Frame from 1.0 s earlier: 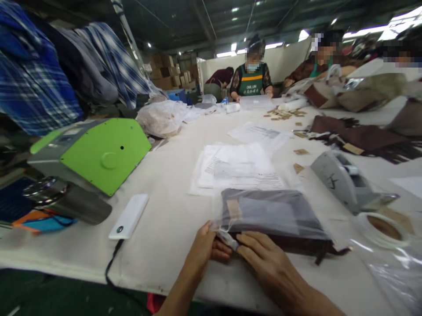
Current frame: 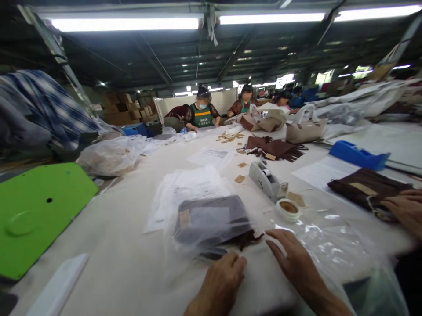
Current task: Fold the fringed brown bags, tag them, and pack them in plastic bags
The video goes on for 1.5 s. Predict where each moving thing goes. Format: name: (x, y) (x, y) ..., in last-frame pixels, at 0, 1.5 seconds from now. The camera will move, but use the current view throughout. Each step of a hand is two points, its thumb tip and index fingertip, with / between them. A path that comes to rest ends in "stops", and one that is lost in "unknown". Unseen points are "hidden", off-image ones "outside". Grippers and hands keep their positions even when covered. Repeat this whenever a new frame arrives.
fringed brown bag: (214, 223) (205, 219)
left hand: (236, 273)/(246, 269) (241, 227)/(245, 223)
right hand: (268, 243)/(264, 236) (249, 214)/(251, 218)

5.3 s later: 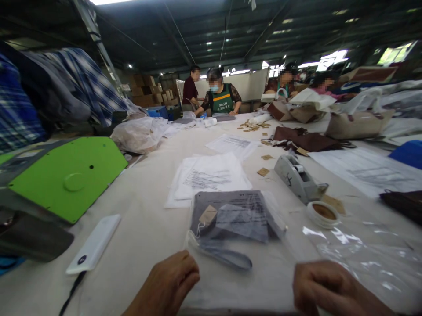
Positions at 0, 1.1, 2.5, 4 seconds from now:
fringed brown bag: (232, 219) (236, 219) (234, 215) (233, 211)
clear plastic bag with printed text: (236, 235) (239, 239) (236, 225) (232, 215)
left hand: (195, 278)/(194, 284) (234, 270)/(241, 261) (187, 234)/(190, 244) (251, 256)/(251, 223)
right hand: (289, 279)/(296, 309) (321, 307)/(306, 271) (293, 238)/(293, 241) unknown

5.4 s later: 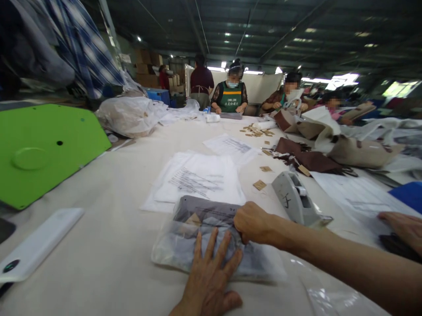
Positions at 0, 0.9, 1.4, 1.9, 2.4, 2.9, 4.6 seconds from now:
fringed brown bag: (216, 235) (213, 230) (214, 228) (225, 231) (227, 237) (225, 229) (159, 131)
clear plastic bag with printed text: (216, 241) (211, 233) (212, 231) (225, 235) (227, 238) (225, 232) (161, 133)
left hand: (239, 300)/(243, 252) (229, 266)/(224, 242) (215, 252)/(223, 246) (225, 261)/(224, 247) (228, 258)/(224, 246) (230, 257)/(224, 249) (153, 131)/(156, 136)

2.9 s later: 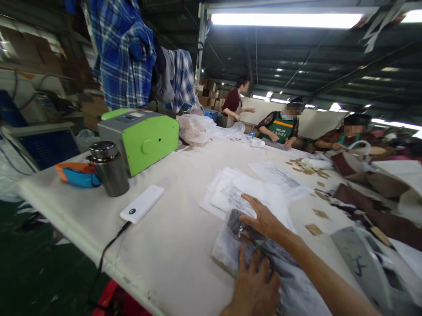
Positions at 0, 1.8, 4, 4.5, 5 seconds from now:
fringed brown bag: (267, 259) (219, 145) (229, 149) stops
clear plastic bag with printed text: (267, 262) (220, 146) (229, 149) stops
fringed brown bag: (379, 215) (379, 215) (409, 207) (406, 223) (400, 256)
left hand: (285, 288)/(278, 276) (226, 145)/(224, 149) unknown
right hand: (242, 214)/(242, 195) (333, 258)/(330, 248) outside unknown

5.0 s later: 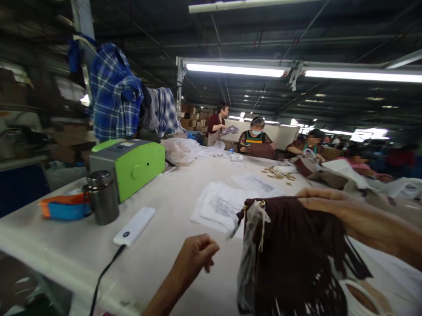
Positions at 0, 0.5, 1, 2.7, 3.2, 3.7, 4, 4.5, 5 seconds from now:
fringed brown bag: (322, 213) (294, 268) (313, 282) (340, 287) (284, 233) (265, 283) (271, 282) (257, 269) (248, 267)
left hand: (213, 247)/(214, 243) (247, 247)/(229, 203) (243, 269)/(242, 266) (227, 280)/(244, 262) (215, 222)/(222, 204) (189, 299)/(197, 265) (211, 278)/(205, 277) (204, 274)/(205, 266) (182, 242)/(179, 234)

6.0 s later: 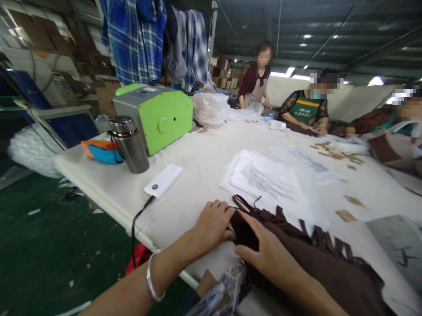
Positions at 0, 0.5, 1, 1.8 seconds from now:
fringed brown bag: (303, 263) (325, 276) (355, 298) (339, 295)
left hand: (235, 239)/(235, 214) (249, 230)/(245, 216) unknown
right hand: (241, 241)/(241, 211) (252, 233)/(245, 214) (340, 259)/(311, 238) outside

